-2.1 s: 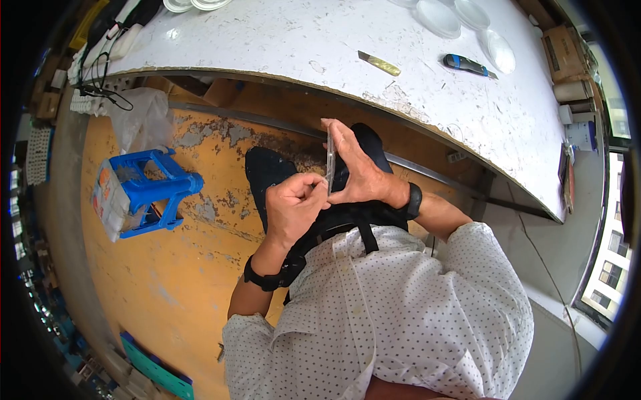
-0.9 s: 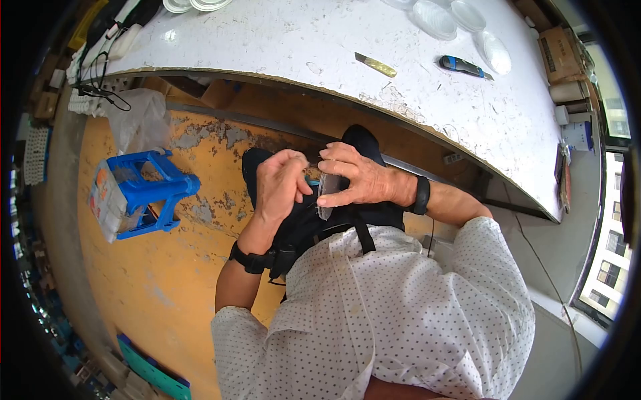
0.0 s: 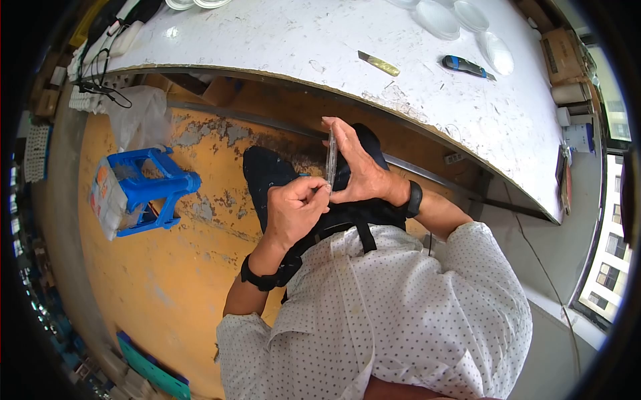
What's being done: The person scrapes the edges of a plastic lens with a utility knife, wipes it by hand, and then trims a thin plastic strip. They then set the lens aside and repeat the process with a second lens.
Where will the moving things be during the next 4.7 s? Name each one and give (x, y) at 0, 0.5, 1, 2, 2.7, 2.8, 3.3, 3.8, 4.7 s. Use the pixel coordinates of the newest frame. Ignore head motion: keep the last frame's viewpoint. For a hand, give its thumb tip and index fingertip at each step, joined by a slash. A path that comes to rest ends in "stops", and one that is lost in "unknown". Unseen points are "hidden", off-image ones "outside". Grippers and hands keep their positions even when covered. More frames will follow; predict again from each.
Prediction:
clear round plastic lens: (332, 160) (329, 176) (330, 200) (310, 34) stops
clear round plastic lens: (497, 52) (497, 52) (497, 52) (497, 52) (497, 52) (497, 52) (497, 52) (444, 41) (300, 149)
clear round plastic lens: (437, 19) (437, 19) (437, 19) (438, 14) (444, 28) (440, 33) (436, 45) stops
left hand: (324, 188)/(324, 183) (324, 186)/(329, 186) (308, 155)/(314, 166) (256, 161)/(255, 151) (285, 171)/(286, 164) (292, 171)/(293, 165) (296, 180)/(297, 176) (277, 163)/(275, 150) (289, 157)/(289, 140)
right hand: (325, 194)/(333, 121) (327, 203)/(326, 142) (340, 213)/(318, 202) (429, 29)/(436, 24) (443, 42)/(449, 43) (440, 45)/(447, 46) (458, 42)/(469, 46) (478, 44)/(480, 38) (385, 66)/(391, 66)

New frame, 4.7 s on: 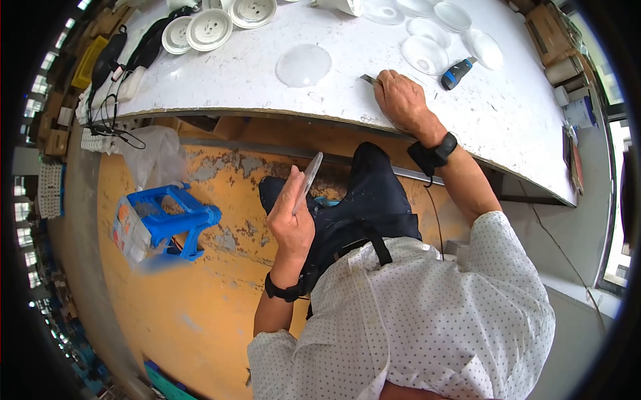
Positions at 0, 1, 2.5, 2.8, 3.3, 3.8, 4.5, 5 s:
clear round plastic lens: (309, 178) (321, 196) (327, 199) (321, 198) (316, 196) (321, 197) stops
yellow utility knife: (375, 82) (341, 173) (336, 180) (341, 169) (333, 175) (332, 185) (331, 185) (327, 203)
left hand: (300, 186)/(298, 171) (312, 202)/(312, 188) (323, 202)/(320, 190) (318, 206)/(313, 191) (310, 205)/(307, 191) (316, 208)/(313, 196) (314, 204)/(311, 193) (318, 206)/(315, 197)
right hand: (378, 86)/(384, 85) (342, 177)/(340, 175) (333, 189)/(332, 178) (332, 175)/(330, 171) (335, 177)/(333, 177) (337, 193)/(333, 186) (332, 188)/(332, 188) (329, 211)/(326, 208)

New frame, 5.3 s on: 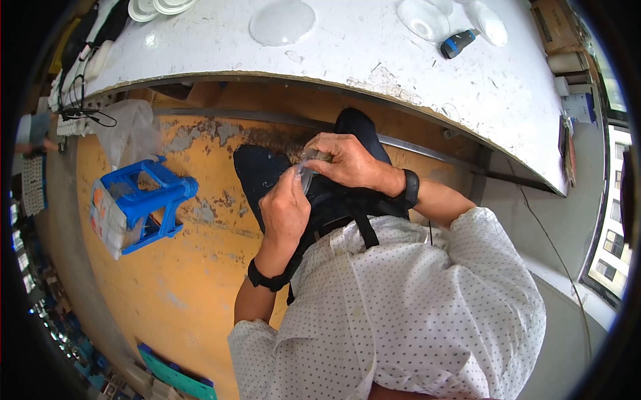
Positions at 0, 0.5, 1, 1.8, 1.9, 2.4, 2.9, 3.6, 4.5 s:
clear round plastic lens: (304, 175) (290, 169) (292, 171) (298, 171) (298, 170) (300, 169) (300, 169) (305, 172) (291, 165)
yellow utility knife: (317, 156) (325, 137) (316, 142) (316, 147) (316, 151) (307, 175) (311, 163) (316, 147) (312, 138)
left hand: (297, 176)/(294, 166) (284, 179)/(280, 165) (286, 180)/(281, 167) (291, 182)/(286, 169) (292, 182)/(288, 170) (293, 183)/(289, 172) (295, 183)/(291, 173) (300, 180)/(295, 175) (282, 180)/(277, 167)
right hand: (308, 167)/(306, 153) (317, 142)/(315, 139) (315, 146)/(313, 147) (320, 153)/(317, 151) (319, 156)/(315, 155) (314, 182)/(310, 177) (314, 168)/(310, 162) (308, 156)/(304, 143) (314, 142)/(310, 142)

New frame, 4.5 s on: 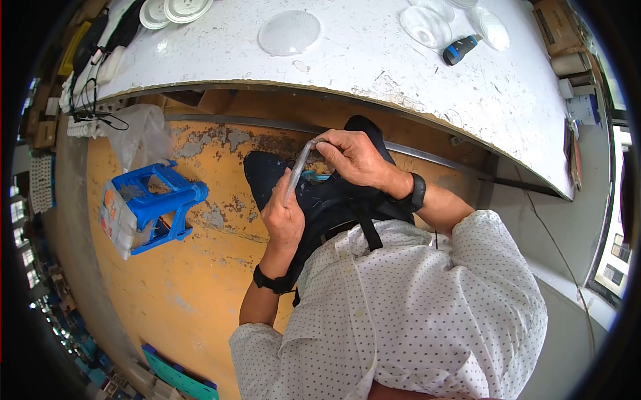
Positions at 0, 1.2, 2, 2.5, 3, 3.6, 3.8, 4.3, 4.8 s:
clear round plastic lens: (298, 170) (306, 170) (309, 173) (310, 179) (314, 184) (271, 147) (275, 150) (281, 162) (289, 168)
yellow utility knife: (319, 144) (316, 163) (321, 154) (331, 152) (329, 157) (296, 131) stops
left hand: (290, 184)/(285, 173) (299, 189)/(295, 178) (300, 183)/(298, 179) (297, 182)/(294, 174) (304, 185)/(304, 182) (287, 158)/(274, 142) (285, 163)/(277, 149) (289, 177)/(287, 162) (296, 184)/(302, 176)
right hand: (320, 149)/(316, 148) (317, 168)/(314, 166) (323, 160)/(321, 157) (332, 156)/(328, 150) (330, 160)/(325, 152) (295, 131)/(287, 132) (293, 137)/(288, 136) (297, 135)/(291, 134) (301, 140)/(297, 135)

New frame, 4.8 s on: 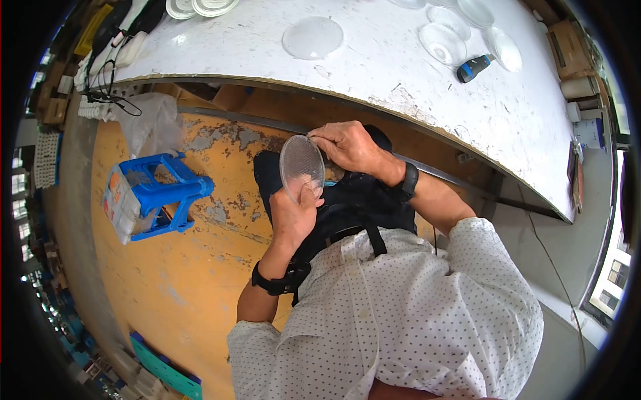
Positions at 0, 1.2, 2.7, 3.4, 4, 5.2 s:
clear round plastic lens: (301, 169) (280, 151) (312, 162) (309, 158) (311, 186) (342, 167)
left hand: (307, 185)/(313, 178) (285, 165)/(280, 148) (308, 174)/(307, 155) (312, 176)/(308, 164) (296, 174)/(300, 162) (230, 120)/(211, 117)
right hand: (316, 143)/(312, 137) (327, 142)/(320, 132) (329, 157)/(327, 150) (321, 135)/(315, 126) (309, 167)/(301, 151) (346, 145)/(339, 139)

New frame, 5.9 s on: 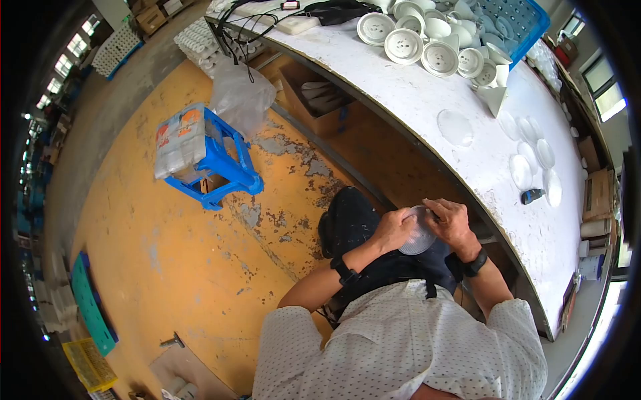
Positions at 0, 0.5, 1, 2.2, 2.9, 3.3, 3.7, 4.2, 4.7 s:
clear round plastic lens: (417, 230) (422, 237) (419, 219) (421, 219) (416, 225) (416, 226) (424, 211) (419, 210) (423, 217)
yellow utility knife: hidden (436, 213) hidden (434, 202) (432, 205) (429, 208) (439, 193) (449, 201) (438, 200)
left hand: (416, 218)/(417, 214) (421, 222)/(417, 223) (417, 216)/(413, 217) (420, 208)/(417, 210) (412, 208)/(414, 206) (412, 209)/(410, 212) (420, 202)/(415, 203) (414, 194)/(411, 190) (419, 205)/(418, 199)
right hand: (430, 213)/(427, 201) (430, 214)/(428, 208) (425, 203)/(422, 198) (429, 199)/(426, 191) (427, 204)/(426, 195) (422, 210)/(423, 200) (435, 190)/(434, 181) (443, 200)/(447, 201) (433, 197)/(432, 191)

